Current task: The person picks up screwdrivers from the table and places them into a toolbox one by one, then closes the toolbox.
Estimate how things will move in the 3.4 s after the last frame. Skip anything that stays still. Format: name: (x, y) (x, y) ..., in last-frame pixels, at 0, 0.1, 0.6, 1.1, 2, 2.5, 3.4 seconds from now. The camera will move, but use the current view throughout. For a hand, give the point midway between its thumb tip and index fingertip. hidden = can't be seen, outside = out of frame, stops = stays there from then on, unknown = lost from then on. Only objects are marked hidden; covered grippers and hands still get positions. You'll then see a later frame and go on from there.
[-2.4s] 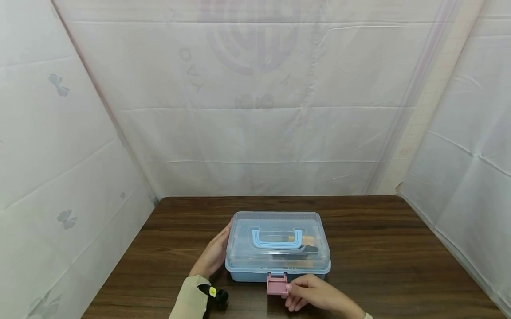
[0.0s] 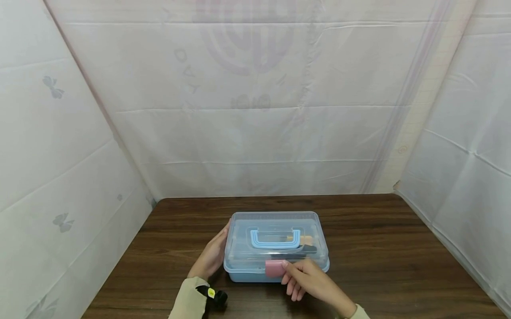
right hand: (277, 277) (277, 277) (278, 281) (277, 283) (274, 289) stops

